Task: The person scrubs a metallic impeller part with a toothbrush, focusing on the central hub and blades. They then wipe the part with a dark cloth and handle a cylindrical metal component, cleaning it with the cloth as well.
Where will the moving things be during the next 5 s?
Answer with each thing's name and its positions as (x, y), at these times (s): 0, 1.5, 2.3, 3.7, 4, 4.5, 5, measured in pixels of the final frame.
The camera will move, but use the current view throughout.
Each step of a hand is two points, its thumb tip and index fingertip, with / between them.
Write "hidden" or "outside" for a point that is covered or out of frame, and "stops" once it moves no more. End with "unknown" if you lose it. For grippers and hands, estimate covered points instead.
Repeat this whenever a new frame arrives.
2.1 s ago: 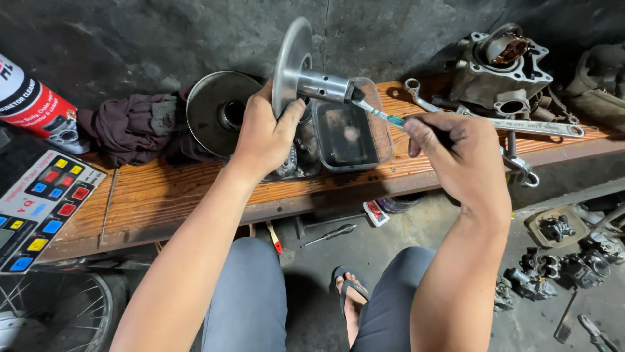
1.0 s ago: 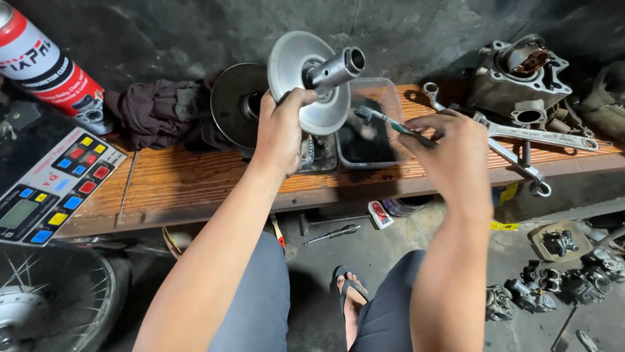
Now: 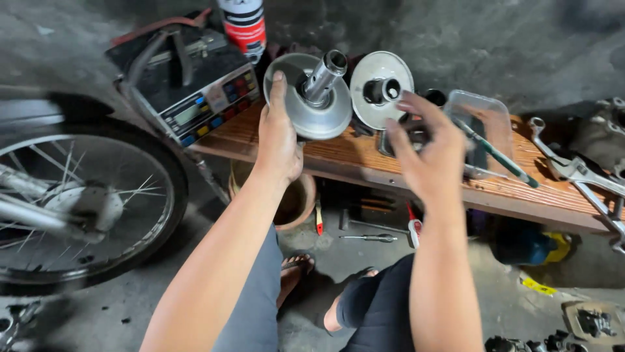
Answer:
silver metal pulley disc with long hollow shaft: (312, 93) (307, 121) (308, 108) (303, 110) (311, 122) stops
dark maroon cloth: hidden (316, 74) (315, 59) (324, 64) (328, 63) (335, 67) (356, 75)
left hand: (280, 77)/(297, 83) (301, 145)/(301, 105) (328, 99)/(305, 55) (326, 100)/(303, 52) (345, 90)/(334, 63) (330, 56)/(323, 55) (350, 94)/(359, 85)
right hand: (392, 123)/(405, 95) (304, 116)/(312, 95) (402, 82)/(407, 67) (353, 47)/(362, 44) (363, 64)/(377, 58) (335, 110)/(360, 74) (434, 54)/(432, 53)

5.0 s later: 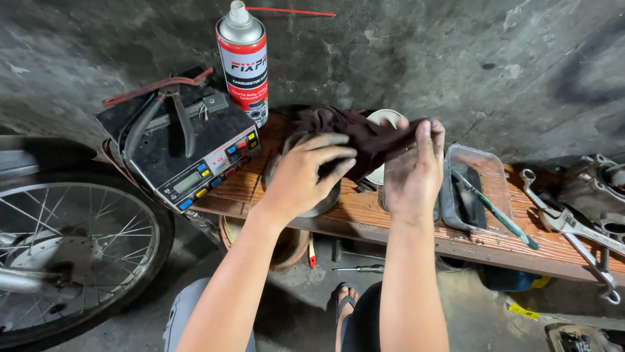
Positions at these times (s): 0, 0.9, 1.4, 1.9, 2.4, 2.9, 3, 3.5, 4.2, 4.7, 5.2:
silver metal pulley disc with long hollow shaft: (312, 191) (305, 182) (297, 187) (298, 186) stops
dark maroon cloth: (350, 135) (317, 136) (313, 136) (314, 136) (314, 136) (314, 136) (318, 141) (312, 139) (310, 138) (314, 140) (316, 144)
left hand: (350, 164)/(358, 154) (302, 183)/(304, 157) (303, 182)/(299, 164) (297, 184)/(298, 165) (306, 181)/(301, 162) (313, 184)/(305, 162) (307, 185)/(302, 162) (308, 183)/(304, 158) (312, 186)/(302, 164) (314, 183)/(303, 161) (307, 183)/(302, 159)
right hand: (427, 124)/(425, 123) (316, 168)/(315, 161) (303, 173)/(296, 169) (301, 177)/(297, 172) (312, 153)/(309, 151) (310, 167)/(304, 161) (331, 161)/(327, 158) (313, 178)/(308, 163) (306, 164)/(300, 157) (305, 160)/(310, 154) (332, 166)/(329, 159)

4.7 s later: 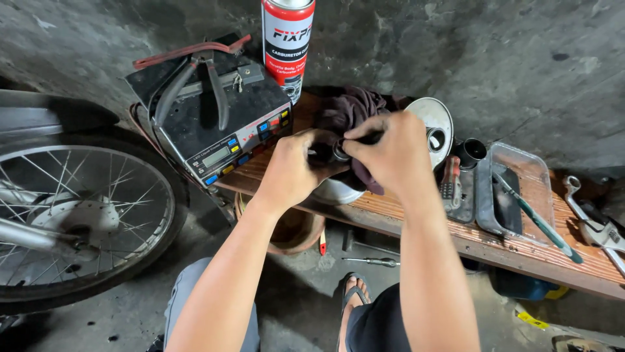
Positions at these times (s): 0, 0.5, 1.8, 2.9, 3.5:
silver metal pulley disc with long hollow shaft: (337, 171) (339, 172) (329, 144) (311, 141) (305, 136)
dark maroon cloth: (355, 122) (359, 127) (362, 121) (367, 116) (365, 123)
left hand: (351, 169)/(341, 144) (344, 168)/(342, 142) (305, 125)/(328, 119) (268, 134)/(293, 117) (253, 117)/(287, 111)
right hand: (343, 144)/(348, 137) (373, 153)/(370, 145) (356, 142)/(372, 126) (352, 156)/(347, 151) (324, 171)/(324, 164)

